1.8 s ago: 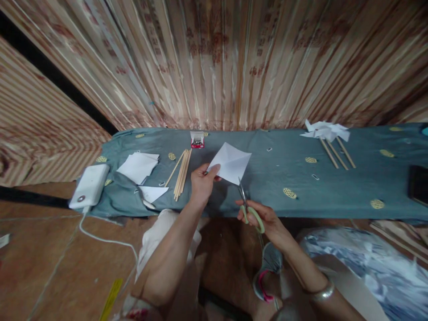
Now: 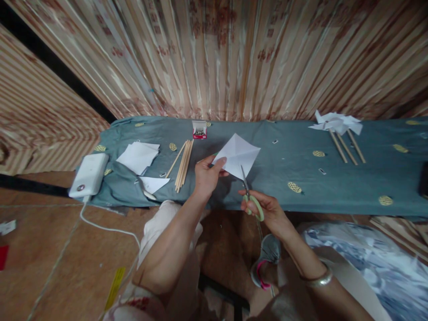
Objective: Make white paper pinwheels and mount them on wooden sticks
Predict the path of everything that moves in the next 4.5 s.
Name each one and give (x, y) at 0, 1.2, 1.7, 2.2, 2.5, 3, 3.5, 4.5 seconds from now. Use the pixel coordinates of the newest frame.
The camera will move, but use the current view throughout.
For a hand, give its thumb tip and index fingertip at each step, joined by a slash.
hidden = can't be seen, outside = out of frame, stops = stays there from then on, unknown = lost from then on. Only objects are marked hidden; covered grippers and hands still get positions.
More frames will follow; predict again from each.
creased white paper square: (237, 157) (240, 159) (241, 159) (241, 160) (241, 160) (237, 157) (245, 176) (248, 162)
green-handled scissors: (248, 193) (249, 193) (250, 193) (250, 193) (250, 193) (250, 197) (293, 175) (273, 164)
left hand: (228, 157)/(226, 161) (231, 160)/(229, 163) (232, 161)/(230, 164) (232, 161)/(230, 163) (232, 161)/(230, 164) (228, 160)/(226, 162) (235, 174)/(232, 175) (255, 174)/(250, 170)
right hand: (245, 202)/(238, 195) (244, 202)/(239, 196) (244, 202)/(240, 195) (244, 201)/(241, 196) (244, 202)/(242, 196) (247, 205)/(240, 200) (276, 184)/(281, 174) (257, 169)/(262, 163)

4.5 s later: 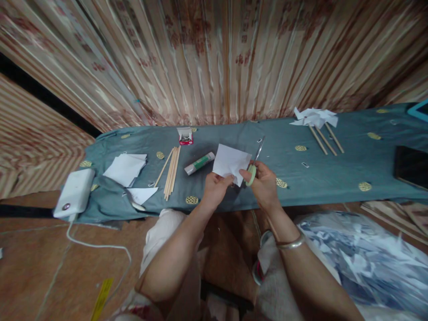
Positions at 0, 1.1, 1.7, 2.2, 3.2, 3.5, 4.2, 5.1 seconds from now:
creased white paper square: (231, 164) (211, 155) (216, 156) (218, 157) (217, 158) (217, 158) (221, 160) (223, 160)
green-handled scissors: (254, 164) (229, 201) (229, 197) (229, 196) (229, 196) stops
left hand: (238, 175)/(234, 172) (215, 163)/(212, 160) (219, 164)/(216, 165) (221, 165)/(218, 166) (218, 166)/(217, 167) (218, 166)/(216, 167) (221, 169)/(219, 170) (222, 170)/(221, 172)
right hand: (240, 170)/(245, 164) (223, 209)/(220, 206) (222, 205)/(220, 203) (222, 203)/(221, 202) (221, 207)/(222, 201) (220, 206)/(222, 201) (221, 203)/(223, 199) (222, 201)/(223, 198)

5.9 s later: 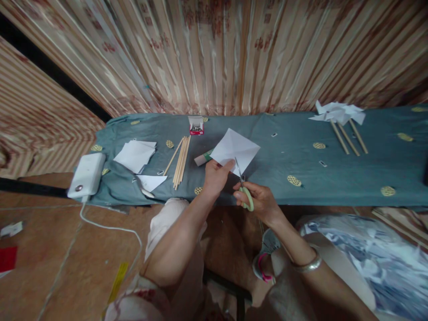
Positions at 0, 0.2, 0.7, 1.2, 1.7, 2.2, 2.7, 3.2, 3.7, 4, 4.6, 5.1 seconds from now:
creased white paper square: (235, 152) (235, 151) (226, 149) (254, 182) (258, 173) (271, 163) (259, 159) (233, 152) stops
green-handled scissors: (242, 186) (242, 188) (260, 194) (285, 169) (287, 163) (304, 156) (290, 157) (261, 179) (248, 195) stops
left hand: (235, 161)/(234, 161) (235, 159)/(232, 158) (227, 158)/(224, 154) (247, 187)/(248, 182) (254, 179)/(252, 176) (254, 178)/(250, 180) (262, 170)/(258, 172) (228, 152)/(229, 153) stops
right hand: (233, 194)/(234, 190) (233, 197)/(233, 193) (252, 202)/(250, 199) (265, 176)/(271, 169) (268, 166)/(275, 163) (284, 157)/(292, 156) (273, 156)/(276, 157) (254, 182)/(248, 181) (241, 203)/(237, 200) (240, 202)/(237, 200) (238, 203)/(237, 200) (237, 206)/(237, 200)

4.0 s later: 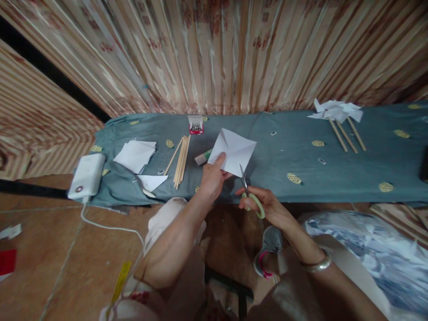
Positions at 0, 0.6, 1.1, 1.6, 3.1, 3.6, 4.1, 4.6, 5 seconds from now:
creased white paper square: (233, 152) (233, 152) (233, 151) (232, 151) (237, 156) (237, 156) (236, 156) (231, 154) (224, 153)
green-handled scissors: (247, 193) (247, 192) (247, 192) (246, 191) (248, 190) (248, 189) (247, 189) (247, 194) (260, 196)
left hand: (228, 152)/(229, 154) (227, 154)/(230, 155) (227, 153)/(229, 154) (227, 153)/(229, 154) (233, 156)/(233, 158) (233, 157)/(233, 159) (234, 155)/(232, 159) (227, 155)/(226, 156) (220, 153)/(220, 153)
right hand: (241, 200)/(237, 198) (239, 201)/(238, 198) (238, 204)/(238, 198) (237, 203)/(239, 198) (238, 200)/(240, 196) (237, 200)/(241, 195) (237, 199)/(240, 196) (239, 207)/(240, 202) (253, 206)/(252, 205)

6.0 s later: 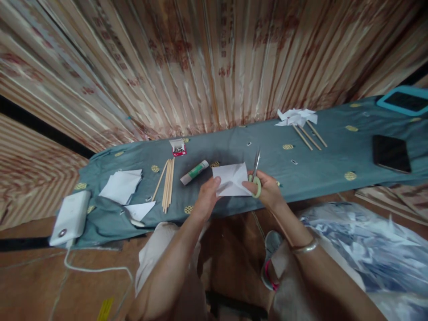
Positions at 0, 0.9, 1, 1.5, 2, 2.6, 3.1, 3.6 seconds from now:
creased white paper square: (231, 179) (209, 170) (210, 171) (215, 173) stops
green-handled scissors: (255, 176) (239, 203) (237, 205) stops
left hand: (221, 177)/(229, 176) (214, 177)/(207, 170) (215, 178)/(209, 172) (220, 181)/(213, 172) (220, 181)/(214, 173) (219, 181)/(213, 171) (219, 181)/(213, 170) (221, 182)/(216, 174)
right hand: (241, 183)/(246, 178) (234, 211)/(232, 210) (233, 216)/(231, 214) (229, 215)/(229, 214) stops

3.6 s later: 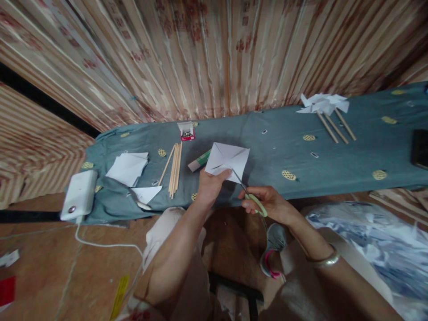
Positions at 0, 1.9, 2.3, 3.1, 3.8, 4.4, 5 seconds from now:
creased white paper square: (228, 161) (217, 162) (241, 173) (240, 168) stops
green-handled scissors: (247, 194) hidden (274, 165) (275, 151) (279, 156) stops
left hand: (233, 171)/(227, 162) (224, 169)/(218, 161) (237, 179)/(231, 159) (245, 188)/(247, 177) (245, 189)/(247, 177) (246, 191)/(246, 177) (196, 169)/(195, 160)

